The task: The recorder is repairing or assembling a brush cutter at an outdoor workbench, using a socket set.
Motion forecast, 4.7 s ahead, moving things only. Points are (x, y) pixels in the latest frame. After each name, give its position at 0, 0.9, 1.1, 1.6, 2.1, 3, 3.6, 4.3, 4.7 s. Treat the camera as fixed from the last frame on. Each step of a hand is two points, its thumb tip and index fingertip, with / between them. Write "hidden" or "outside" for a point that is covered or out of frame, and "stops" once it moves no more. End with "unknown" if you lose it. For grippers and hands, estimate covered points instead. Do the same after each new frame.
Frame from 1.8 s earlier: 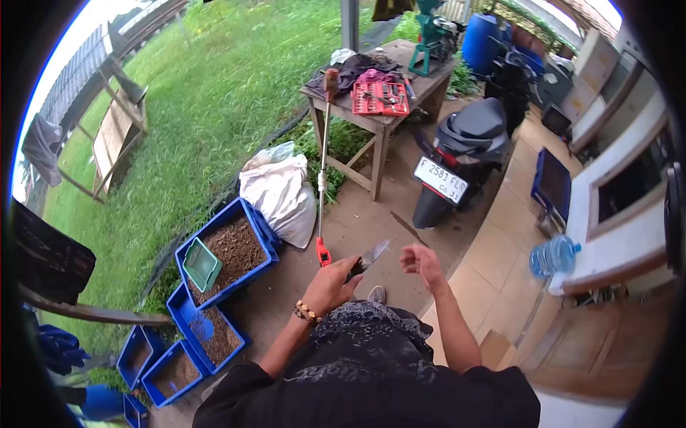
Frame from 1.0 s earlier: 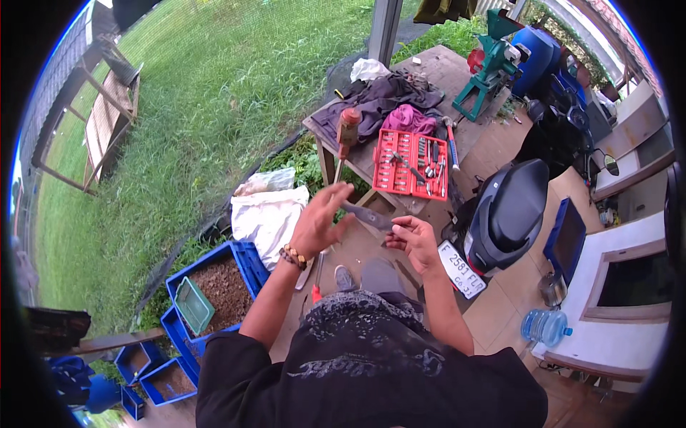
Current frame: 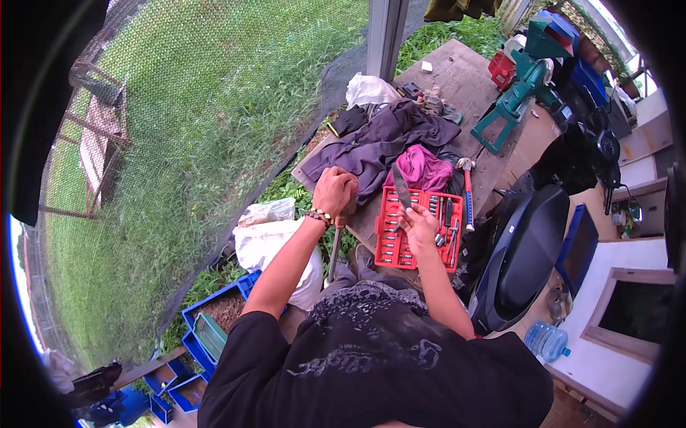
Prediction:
flat metal cutter blade: (402, 188) (398, 179) (398, 180) (394, 184) (396, 185) (351, 181) stops
left hand: (353, 183)/(354, 182) (347, 162)/(342, 161) (346, 185)/(348, 183) (350, 186)/(349, 182) (345, 180)/(344, 177) (343, 186)/(345, 170) (342, 186)/(345, 170) (339, 180)/(344, 170) (348, 176)/(350, 175)
right hand: (409, 209)/(411, 205) (408, 198)/(409, 195) (409, 200)/(410, 197) (403, 202)/(406, 198) (407, 203)/(408, 200) (354, 199)/(357, 195) stops

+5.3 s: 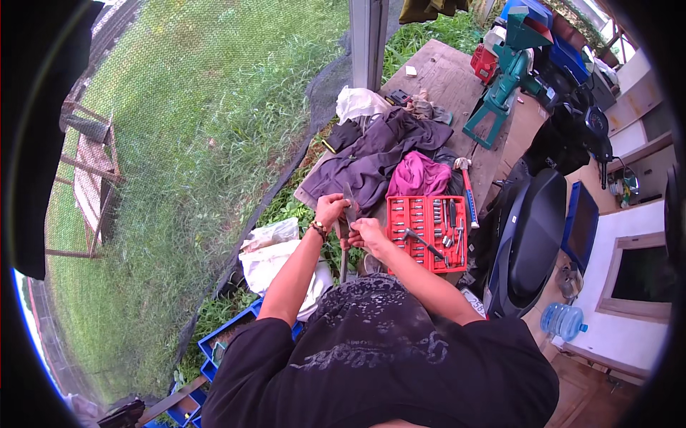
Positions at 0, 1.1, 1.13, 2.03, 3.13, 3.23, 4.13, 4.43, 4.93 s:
right hand: (350, 222)/(349, 228) (346, 224)/(356, 202) (347, 223)/(357, 201) (405, 242)/(409, 242) (352, 201)/(351, 199) (351, 202)/(351, 200) (347, 201)/(353, 199) (350, 198)/(357, 199) (354, 198)/(359, 197)

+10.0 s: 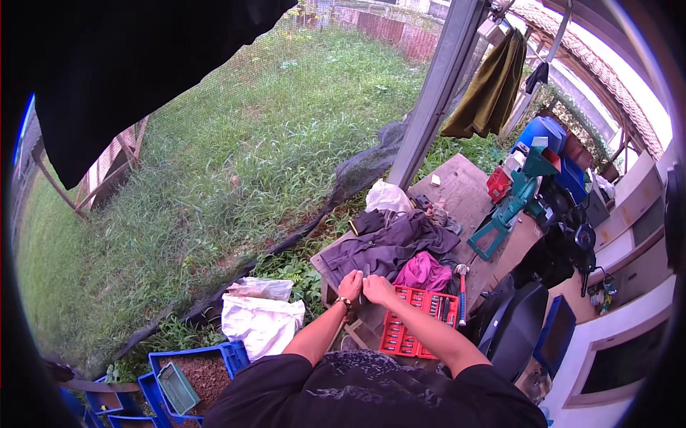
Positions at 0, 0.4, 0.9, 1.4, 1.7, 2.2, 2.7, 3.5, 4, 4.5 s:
ratchet wrench with black and red handle: hidden (418, 324) (418, 324) (418, 324) (418, 324) (420, 317) (420, 315) (401, 303) (390, 286) (387, 285)
left hand: (359, 271)/(359, 279) (360, 271)/(365, 277) (356, 273)/(357, 280) (352, 271)/(355, 276) (355, 277)/(359, 278) (366, 299)/(350, 275) (351, 310)/(335, 292) (362, 305)/(342, 281) (363, 300)/(352, 302) (357, 296)/(359, 305)
right hand: (366, 280)/(370, 284) (365, 286)/(364, 279) (362, 285)/(367, 285) (372, 278)/(377, 282) (415, 318)/(419, 318) (411, 331)/(416, 325) (402, 319)/(404, 325) (387, 287)/(383, 304) (372, 276)/(377, 288) (372, 280)/(375, 280)

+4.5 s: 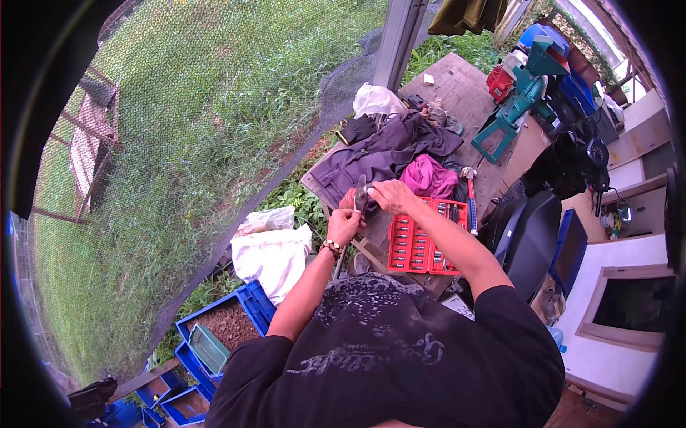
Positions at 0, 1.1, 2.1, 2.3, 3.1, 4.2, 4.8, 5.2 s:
ratchet wrench with black and red handle: (379, 195) (379, 195) (382, 191) (381, 195) (380, 194) (383, 199) (384, 203) (367, 212)
left hand: (359, 211)/(363, 221) (359, 205)/(362, 186) stops
right hand: (372, 191)/(376, 191) (368, 192)/(376, 192) (370, 191)/(376, 186) (368, 193)/(378, 193) (366, 195)/(379, 193) (386, 201)/(383, 194) (387, 196)/(382, 210) (366, 205)/(363, 220)

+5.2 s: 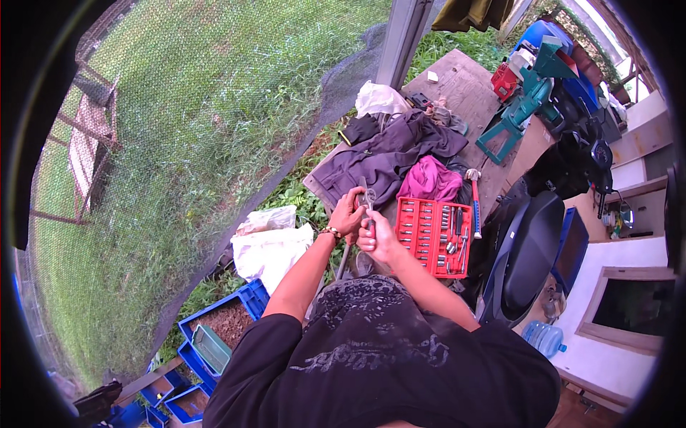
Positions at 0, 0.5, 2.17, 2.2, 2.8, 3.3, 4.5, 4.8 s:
ratchet wrench with black and red handle: (371, 216) (388, 189) (372, 176) (370, 176) (365, 218) (373, 184) (375, 183) (386, 195)
right hand: (369, 209)/(366, 224) (383, 186)/(389, 190) (364, 159)/(365, 156) (369, 160)/(369, 158) (379, 241)/(364, 237) (382, 182)/(371, 174) (387, 189)/(373, 177) (393, 204)/(391, 191)

